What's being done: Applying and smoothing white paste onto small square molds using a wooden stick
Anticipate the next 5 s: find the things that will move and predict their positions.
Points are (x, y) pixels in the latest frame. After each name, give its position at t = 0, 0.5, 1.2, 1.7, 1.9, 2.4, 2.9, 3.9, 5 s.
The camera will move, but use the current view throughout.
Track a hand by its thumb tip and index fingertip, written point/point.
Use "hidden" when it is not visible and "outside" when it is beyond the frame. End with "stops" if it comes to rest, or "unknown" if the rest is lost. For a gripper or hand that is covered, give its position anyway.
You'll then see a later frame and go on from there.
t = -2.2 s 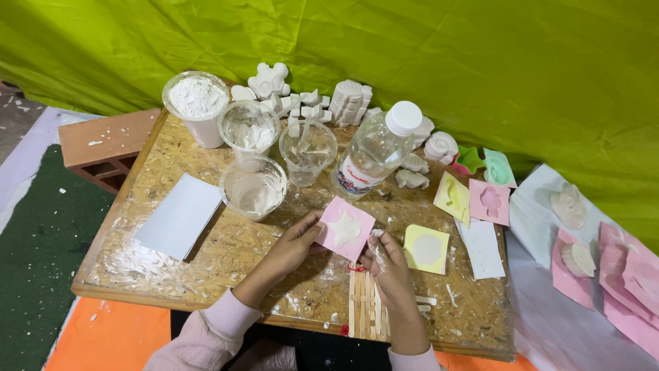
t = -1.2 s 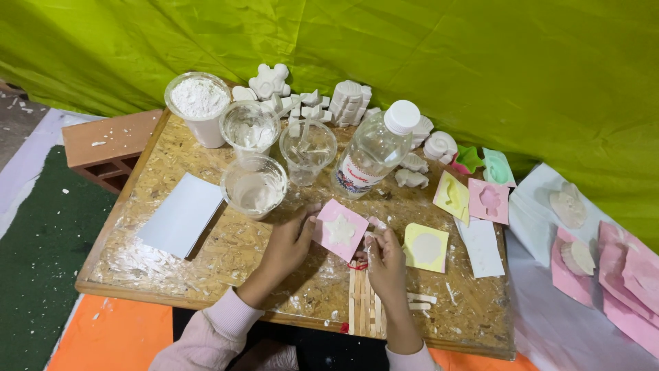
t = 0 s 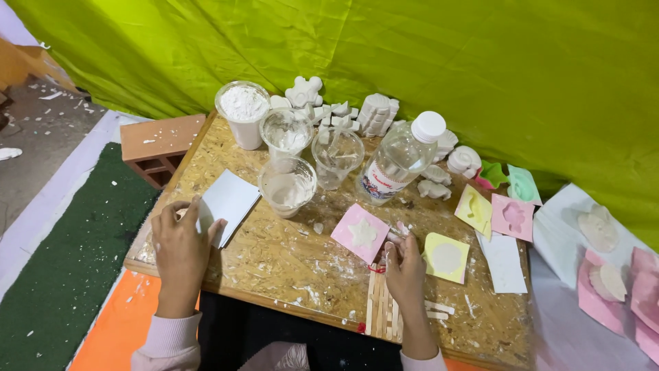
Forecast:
yellow square mold with round paste: (446, 258) (446, 258) (446, 258) (441, 253) (438, 244) (441, 228) stops
white paper sheet: (227, 206) (228, 206) (218, 213) (193, 214) (249, 236) (400, 312) (411, 295) (423, 293) (423, 293)
left hand: (222, 223)/(195, 199) (221, 222)/(197, 203) (186, 210)/(181, 208) (163, 216)/(160, 212) (220, 233)/(217, 230) (374, 289)/(378, 282) (381, 291)/(391, 276) (431, 238)/(411, 222) (438, 231)/(431, 222)
right hand: (389, 244)/(393, 239) (388, 246)/(392, 236) (489, 276)/(486, 263) (469, 257)/(459, 256) (466, 250)/(457, 253) (465, 241)/(458, 238) (469, 235)/(466, 229) (467, 230)/(464, 230) (460, 233)/(459, 227)

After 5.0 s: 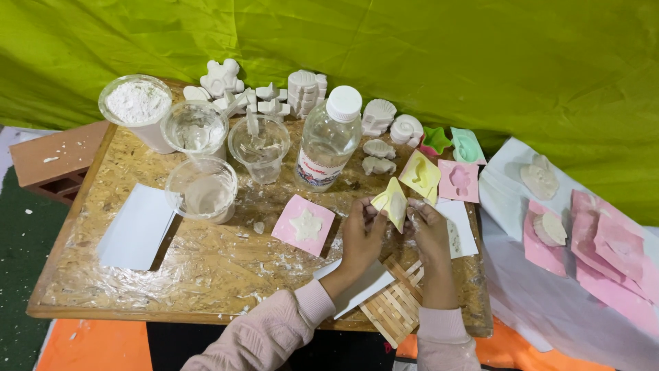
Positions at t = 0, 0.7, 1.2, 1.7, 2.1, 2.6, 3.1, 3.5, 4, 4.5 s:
white paper sheet: (369, 286) (369, 286) (369, 286) (369, 286) (369, 286) (369, 286) (350, 290) (339, 288) (331, 265) (318, 269)
left hand: (383, 212)/(376, 203) (375, 210)/(370, 200) (372, 211)/(368, 201) (371, 210)/(366, 202) (377, 229)/(365, 204) (292, 233)/(298, 215) (289, 218)/(288, 224) (287, 213)/(286, 222) (285, 213)/(286, 219) (282, 210)/(285, 214)
right hand: (410, 208)/(410, 201) (410, 210)/(410, 203) (416, 210)/(414, 205) (421, 208)/(420, 205) (421, 209)/(423, 205) (431, 226)/(431, 230) (371, 276)/(387, 264) (372, 269)/(383, 267) (386, 251)/(386, 247) (404, 295)/(437, 291)

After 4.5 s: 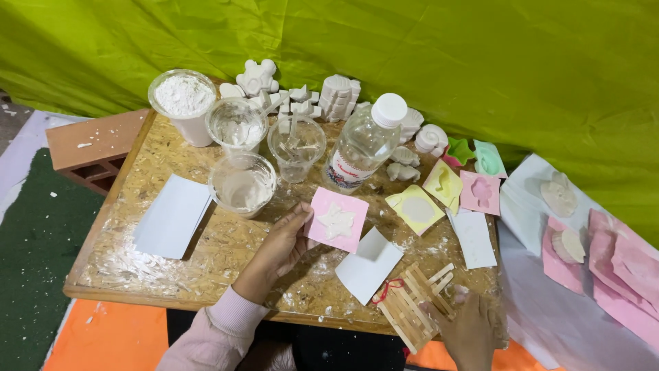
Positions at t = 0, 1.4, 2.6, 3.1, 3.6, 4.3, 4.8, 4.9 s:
pink square mold with star-shaped paste: (337, 220) (331, 215) (324, 217) (326, 218) (326, 217) (333, 218) (384, 247) (394, 252)
woven popsicle-stick fan with red ribbon: (414, 306) (461, 290) (360, 320) (392, 252) (415, 235) (380, 293) (366, 298) (366, 298)
left hand: (311, 210)/(314, 214) (309, 215)/(317, 217) (304, 217)/(313, 210) (308, 214)/(314, 214) (308, 214)/(314, 212) (310, 214)/(316, 214) (357, 233)/(363, 238) (368, 239)/(374, 244)
right hand: (423, 301)/(454, 299) (482, 314)/(500, 326) (431, 299)/(430, 294) (439, 290)/(451, 275) (447, 281)/(453, 279) (422, 289)/(428, 281) (423, 260)/(412, 256) (421, 259)/(417, 251)

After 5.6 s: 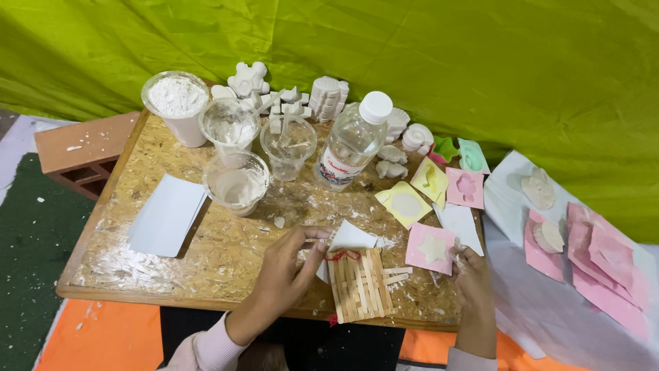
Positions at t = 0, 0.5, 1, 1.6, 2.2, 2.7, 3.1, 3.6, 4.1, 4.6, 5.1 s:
woven popsicle-stick fan with red ribbon: (359, 284) (359, 284) (359, 284) (359, 284) (376, 262) (323, 262) stops
clear plastic cup with wet white paste: (237, 182) (237, 182) (236, 184) (276, 210) (295, 219) (296, 224) (280, 225) (249, 185) (266, 202) (285, 210) (291, 204)
left hand: (320, 246)/(327, 237) (222, 219)/(173, 205) (263, 214)/(200, 183) (288, 228)/(265, 182) (284, 229)/(282, 191) (286, 229)/(281, 194) (280, 221)/(268, 193) (273, 223)/(251, 182) (280, 213)/(257, 181) (291, 237)/(285, 194) (290, 236)/(291, 184)
right hand: (451, 251)/(449, 251) (466, 259)/(461, 254) (468, 272)/(463, 266) (396, 289)/(397, 270) (398, 298)/(401, 297) (379, 248)/(385, 246) (314, 162)/(314, 158) (308, 149)/(309, 147) (305, 140)/(309, 135) (306, 151)/(315, 151) (302, 149)/(308, 150)

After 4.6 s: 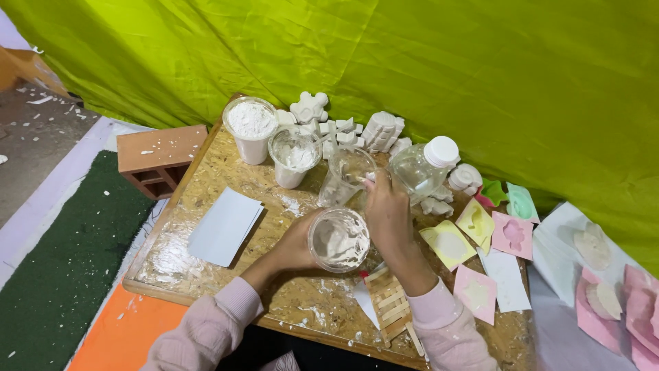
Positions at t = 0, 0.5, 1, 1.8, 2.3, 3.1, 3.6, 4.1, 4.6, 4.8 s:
clear plastic cup with wet white paste: (338, 239) (344, 234) (344, 231) (330, 224) (330, 224) (330, 224) (346, 242) (342, 256) stops
wooden stirring stick: (355, 179) (352, 180) (349, 176) (351, 167) (355, 171) (347, 224) (349, 242) (342, 266) (344, 273) (338, 270)
left hand: (341, 266)/(340, 223) (339, 265)/(345, 214) (344, 267)/(342, 219) (304, 191)/(311, 187) (318, 183)/(332, 168) (304, 193)/(301, 186) (340, 269)/(342, 229) (343, 270)/(348, 238) stops
right hand: (364, 184)/(372, 185) (361, 182)/(365, 183) (357, 176)/(361, 180) (360, 170)/(362, 170) (362, 173)/(364, 178) (377, 213)/(369, 215) (391, 271)/(370, 245) (367, 259)/(363, 248) (381, 277)/(361, 260) (362, 269)/(349, 254)

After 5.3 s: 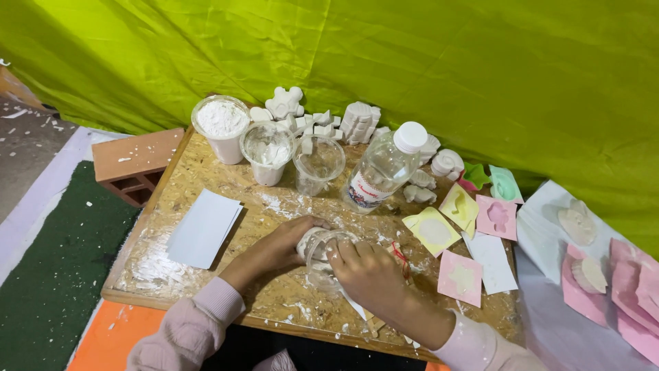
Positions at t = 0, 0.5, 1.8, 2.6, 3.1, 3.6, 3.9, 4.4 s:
wooden stirring stick: (321, 266) (328, 266) (320, 267) (325, 265) (337, 262) (339, 253) hidden hidden
left hand: (320, 267)/(331, 231) (322, 264)/(329, 227) (324, 257)/(330, 229) (325, 262)/(327, 227) (320, 261)/(330, 225) (322, 251)/(335, 231) (328, 239)/(337, 236) (320, 262)/(332, 230)
right hand: (340, 253)/(341, 248) (361, 264)/(341, 247) (344, 256)/(332, 249) (352, 258)/(344, 246) (361, 262)/(352, 255) (356, 265)/(358, 279) (358, 263)/(331, 254) (348, 255)/(345, 246)

